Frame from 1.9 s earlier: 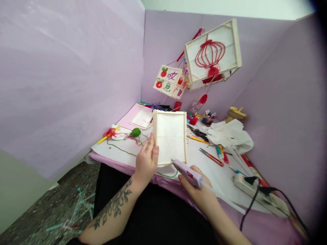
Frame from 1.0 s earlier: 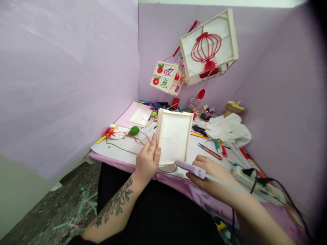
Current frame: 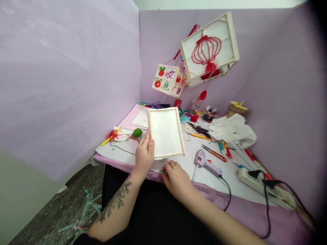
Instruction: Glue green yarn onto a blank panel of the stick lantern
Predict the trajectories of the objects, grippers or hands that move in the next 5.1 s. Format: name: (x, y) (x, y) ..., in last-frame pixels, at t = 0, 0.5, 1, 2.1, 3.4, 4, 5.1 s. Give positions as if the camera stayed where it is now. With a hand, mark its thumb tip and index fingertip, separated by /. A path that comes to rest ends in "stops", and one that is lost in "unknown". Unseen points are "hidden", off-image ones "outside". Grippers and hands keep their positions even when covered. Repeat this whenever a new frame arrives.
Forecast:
stick lantern with blank white panel: (166, 133) (167, 134) (171, 133) (172, 134) stops
short piece of green yarn: (160, 171) (183, 159) (172, 149) (168, 138) (170, 141) (170, 142) (172, 147)
left hand: (152, 140)/(150, 130) (153, 142)/(151, 131) (158, 147)/(155, 133) stops
right hand: (164, 174)/(163, 174) (183, 150)/(186, 153) (171, 138)/(172, 141) (173, 137)/(170, 138) (177, 147)/(170, 141) (176, 148)/(170, 140) (179, 154)/(173, 147)

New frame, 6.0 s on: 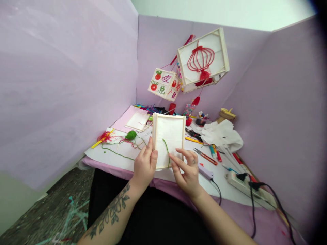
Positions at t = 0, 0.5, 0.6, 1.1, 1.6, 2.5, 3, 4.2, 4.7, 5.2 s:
right hand: (176, 163)/(169, 156) (178, 166)/(171, 159) (179, 166)/(172, 159) (179, 170)/(174, 166) (176, 171)/(171, 168) (178, 169)/(172, 165) (178, 168)/(172, 161) (182, 172)/(179, 171) (181, 171)/(177, 168) (186, 168)/(190, 172)

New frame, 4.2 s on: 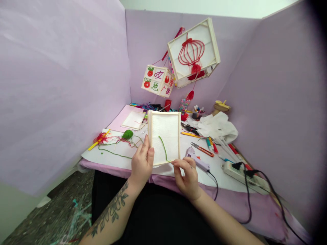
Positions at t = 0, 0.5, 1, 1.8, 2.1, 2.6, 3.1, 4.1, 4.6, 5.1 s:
short piece of green yarn: (165, 148) (164, 148) (164, 149) (164, 149) (164, 149) (164, 149) (166, 155) (164, 149) stops
right hand: (178, 167)/(175, 166) (177, 166)/(173, 164) (182, 163)/(186, 166) (178, 167)/(176, 164) (176, 169)/(173, 164) (165, 164)/(165, 156) (163, 161)/(163, 151) (176, 174)/(175, 168) (203, 149)/(206, 153) (205, 149)/(202, 145)

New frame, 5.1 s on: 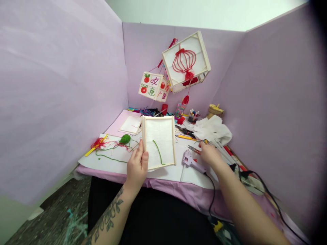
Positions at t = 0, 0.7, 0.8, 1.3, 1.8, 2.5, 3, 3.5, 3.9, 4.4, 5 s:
stick lantern with blank white panel: (159, 142) (167, 139) (169, 139) (172, 142) (172, 142) (171, 141) (170, 141) (171, 142) (169, 141) (160, 140) (158, 140)
short piece of green yarn: (159, 152) (167, 149) (169, 150) (173, 153) (173, 153) (172, 153) (172, 152) (172, 153) (170, 152) (160, 149) (159, 150)
orange thread snips: (197, 151) (190, 165) (185, 168) (181, 169) (181, 169) (184, 168) (181, 168) (180, 167) (179, 165) (200, 151) (200, 152)
left hand: (146, 153)/(142, 140) (157, 148)/(153, 135) (160, 148)/(156, 136) (167, 152)/(163, 138) (167, 152)/(164, 138) (165, 152)/(162, 138) (163, 152)/(161, 138) (164, 153)/(162, 138) (162, 152)/(159, 138) (148, 149)/(145, 136) (146, 151)/(143, 138)
right hand: (201, 151)/(198, 148) (191, 168)/(188, 164) (186, 172)/(186, 170) (181, 171)/(186, 174) (181, 170)/(188, 173) (183, 169)/(190, 171) (179, 168)/(186, 170) (179, 168)/(184, 167) (181, 165)/(186, 165) (200, 150)/(199, 147) (166, 162)/(165, 163)

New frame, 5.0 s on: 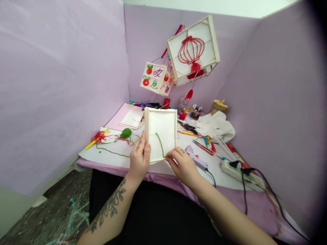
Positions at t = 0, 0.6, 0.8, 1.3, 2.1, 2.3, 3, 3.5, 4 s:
stick lantern with blank white panel: (161, 135) (163, 135) (163, 135) (161, 134) (163, 135) (166, 136) (169, 138) (169, 138) (166, 136)
short piece of green yarn: (161, 144) (162, 145) (162, 145) (161, 145) (163, 145) (165, 148) (167, 150) (167, 151) (164, 148)
orange thread snips: (203, 148) (203, 148) (203, 148) (199, 145) (190, 145) (180, 160) (178, 164) (178, 164) (199, 146)
left hand: (148, 145)/(144, 132) (149, 146)/(146, 132) (149, 146)/(146, 132) (148, 145)/(145, 132) (150, 146)/(147, 132) (153, 148)/(150, 134) (157, 151)/(154, 136) (158, 151)/(155, 136) (153, 149)/(150, 134)
right hand: (168, 157)/(167, 158) (170, 159)/(168, 161) (170, 159)/(168, 161) (197, 149)/(198, 149) (195, 149)/(190, 146) (182, 163)/(185, 163) (178, 164)/(185, 170) (179, 163)/(186, 170) (198, 149)/(199, 151)

